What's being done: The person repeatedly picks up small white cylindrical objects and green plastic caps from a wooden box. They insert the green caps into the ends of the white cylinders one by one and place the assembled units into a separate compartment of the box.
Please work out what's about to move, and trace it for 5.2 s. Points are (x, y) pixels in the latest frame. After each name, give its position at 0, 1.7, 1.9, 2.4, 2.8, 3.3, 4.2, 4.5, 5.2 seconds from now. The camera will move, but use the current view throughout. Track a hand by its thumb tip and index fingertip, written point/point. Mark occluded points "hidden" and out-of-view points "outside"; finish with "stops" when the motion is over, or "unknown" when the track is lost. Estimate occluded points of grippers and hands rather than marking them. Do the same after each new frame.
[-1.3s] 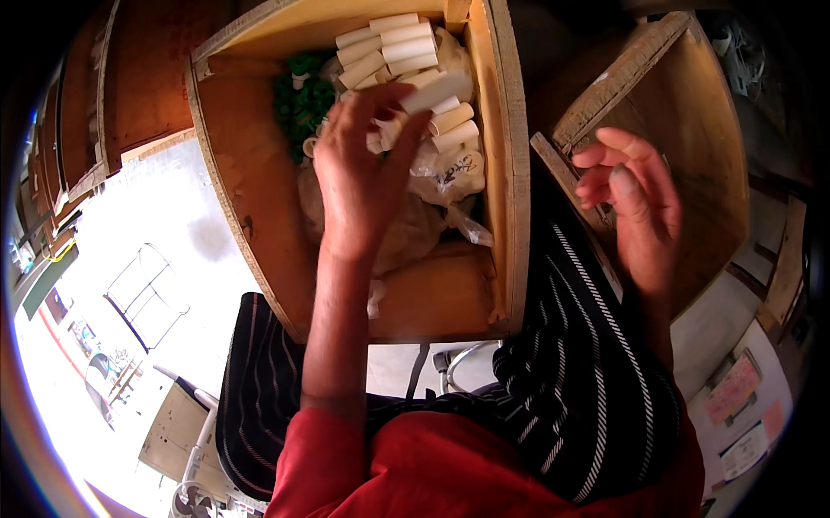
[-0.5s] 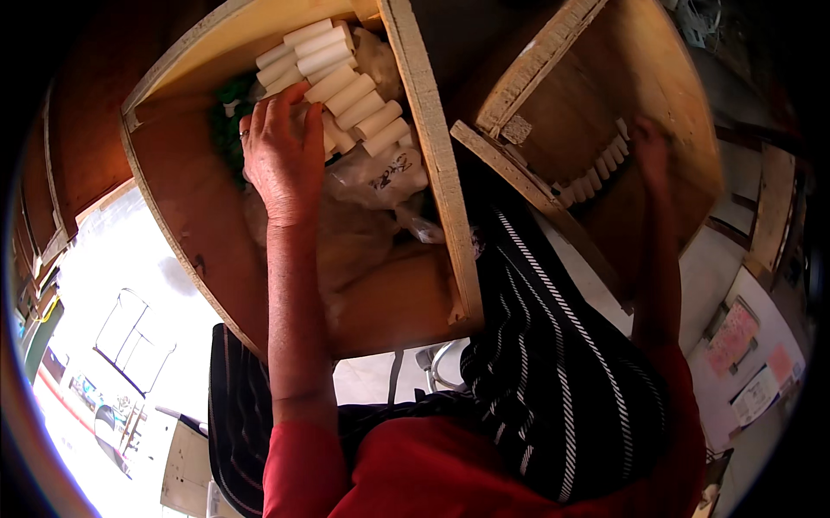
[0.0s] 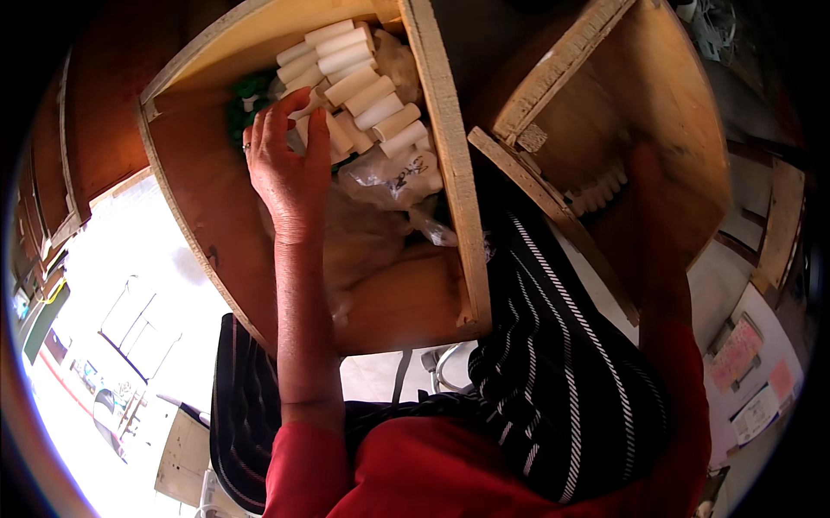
white plastic tube: hidden (555, 146) (488, 176) (327, 137) (301, 111) (309, 96) (284, 58) stops
left hand: (314, 114)/(306, 95) (261, 159)/(229, 137) (462, 214)/(441, 161) (331, 162)/(314, 139) (305, 132)/(289, 119) (313, 118)/(297, 102) (278, 80)/(268, 61) (279, 76)/(267, 57) (270, 103)/(253, 81)
right hand: (622, 139)/(631, 130) (571, 148)/(561, 104) (507, 185)/(499, 138) (559, 149)/(544, 112) (560, 147)/(543, 117) (558, 148)/(541, 119) (557, 149)/(539, 119) (574, 147)/(556, 113) (628, 150)/(630, 142)

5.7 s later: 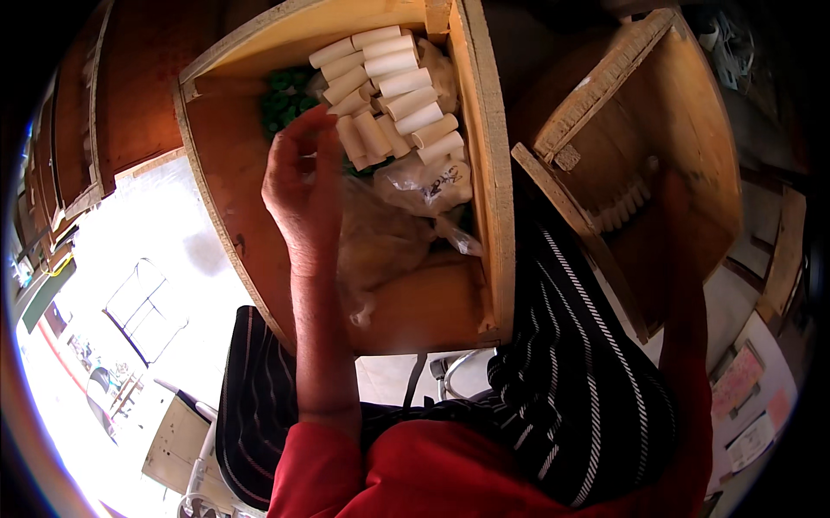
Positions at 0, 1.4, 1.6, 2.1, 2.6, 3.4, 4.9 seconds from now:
white plastic tube: hidden (744, 164) (643, 164) (479, 173) (341, 67) stops
left hand: (328, 136)/(321, 112) (390, 205)/(366, 167) (305, 161)/(280, 136) (463, 196)/(449, 148) (335, 88)/(323, 69) (328, 121)/(312, 97) (288, 164)/(258, 147)
right hand: (657, 168)/(660, 163) (754, 184)/(732, 133) (662, 173)/(646, 119) (517, 199)/(512, 132) (634, 162)/(618, 123) (645, 186)/(649, 183) (653, 175)/(646, 122)

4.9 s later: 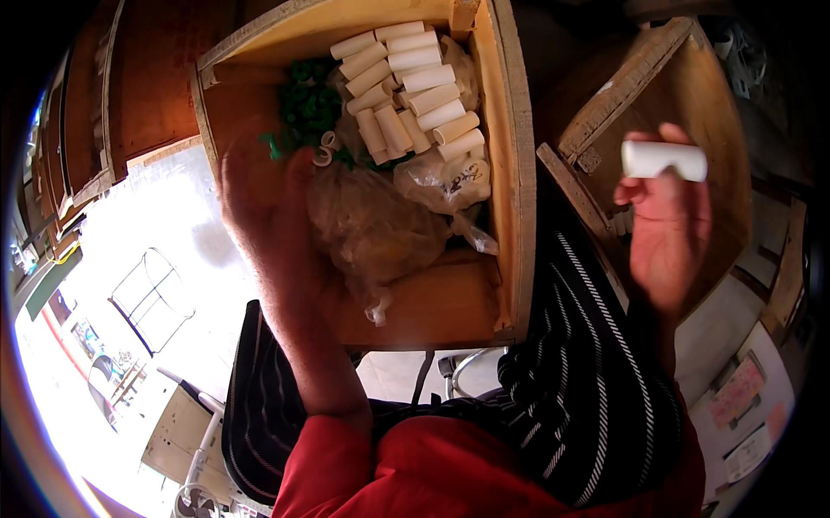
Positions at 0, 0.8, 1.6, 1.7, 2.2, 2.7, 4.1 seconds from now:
white plastic tube: (664, 161) (360, 107) (378, 86) (393, 83) (368, 85) stops
white plastic tube: hidden hidden hidden hidden hidden (645, 160) (489, 160)
left hand: (308, 155)/(278, 136) (365, 122)/(351, 104) (372, 107)/(361, 82) (372, 109)/(362, 86) (335, 132)/(323, 112) (505, 215)/(476, 146) (474, 187)/(463, 151)
right hand: (671, 179)/(665, 127) (574, 193)/(559, 143) (657, 158)/(654, 144) (650, 176)/(649, 166) (652, 194)/(657, 191) (655, 170)/(644, 125) (554, 192)/(549, 136)

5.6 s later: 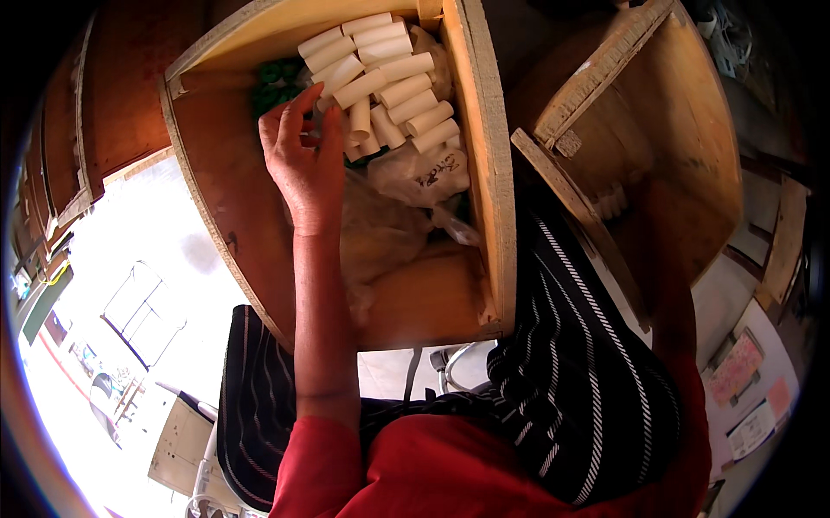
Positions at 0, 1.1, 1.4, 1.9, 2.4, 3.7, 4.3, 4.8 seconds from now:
white plastic tube: hidden (593, 145) (506, 172) (511, 169) (512, 170) (314, 76) (339, 54) (334, 61)
left hand: (335, 112)/(324, 88) (325, 144)/(300, 121) (459, 206)/(428, 147) (383, 141)/(352, 117) (341, 136)/(336, 119) (324, 84)/(308, 69) (330, 74)/(316, 53) (301, 105)/(288, 88)
right hand: (635, 179)/(642, 172) (604, 158)/(594, 111) (522, 184)/(520, 136) (529, 185)/(530, 140) (530, 185)/(529, 142) (520, 187)/(512, 133) (641, 147)/(636, 130) (621, 191)/(621, 180)

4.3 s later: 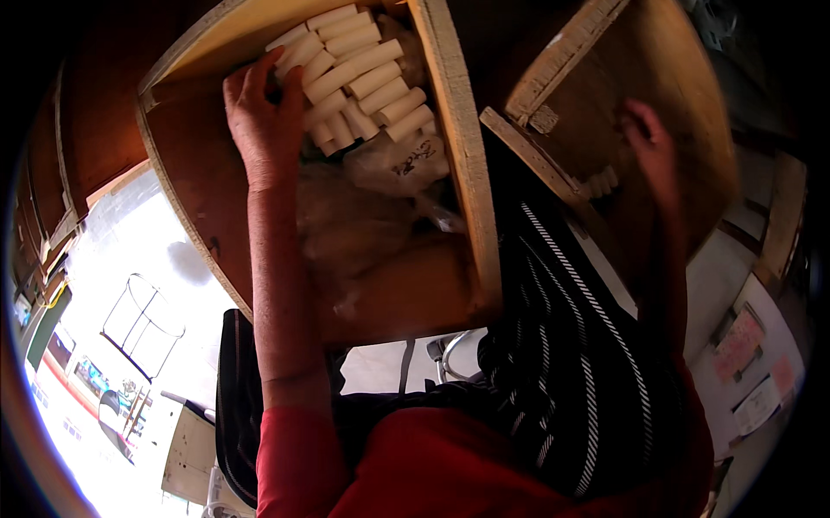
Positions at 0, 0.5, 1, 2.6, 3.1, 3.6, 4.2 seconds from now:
white plastic tube: hidden hidden (633, 100) (345, 129) (345, 132) (353, 133) (348, 141)
left hand: (292, 76)/(277, 57) (265, 110)/(252, 95) (359, 158)/(340, 119) (338, 149)/(325, 132) (336, 151)/(323, 132) (330, 144)/(317, 132) (495, 224)/(478, 165)
right hand: (619, 119)/(612, 103) (604, 166)/(604, 156) (632, 108)/(629, 82) (607, 112)/(596, 97) (599, 177)/(594, 167) (631, 137)/(630, 121) (530, 187)/(532, 131)

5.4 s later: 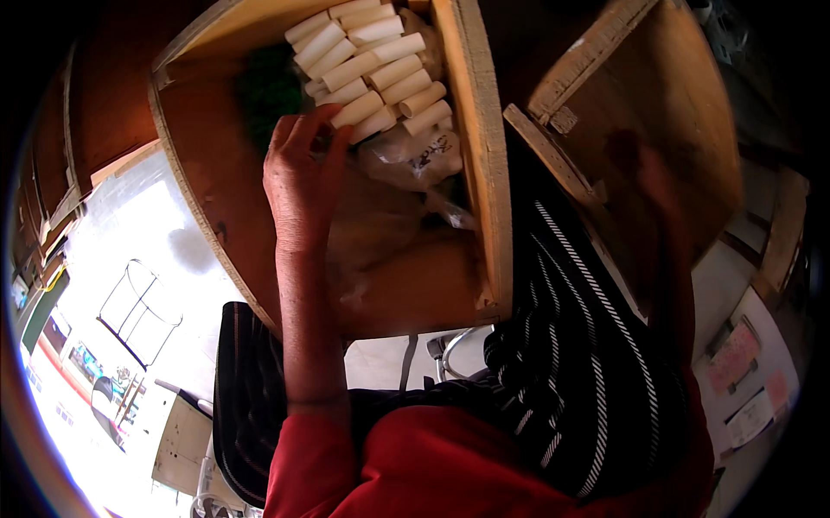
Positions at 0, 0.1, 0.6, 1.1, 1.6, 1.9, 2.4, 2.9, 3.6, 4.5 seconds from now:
white plastic tube: hidden hidden hidden (617, 161) (552, 165) (638, 126) (469, 134) (315, 18) stops
green plastic cap: hidden hidden hidden (561, 185) (473, 188) (245, 122) hidden hidden hidden hidden
left hand: (345, 134)/(337, 112) (349, 132)/(341, 109) (350, 127)/(345, 112) (528, 234)/(494, 134) (491, 209)/(484, 146) (245, 136)/(220, 103) (436, 165)/(430, 120) (301, 35)/(285, 22) (324, 92)/(315, 74) (459, 187)/(448, 124)
right hand: (617, 149)/(610, 137) (616, 170)/(612, 159) (613, 174)/(612, 164) (638, 173)/(639, 111) (571, 178)/(575, 127) (666, 142)/(662, 98) (563, 182)/(562, 103) (598, 182)/(594, 170) (617, 158)/(618, 144) (684, 145)/(661, 106)

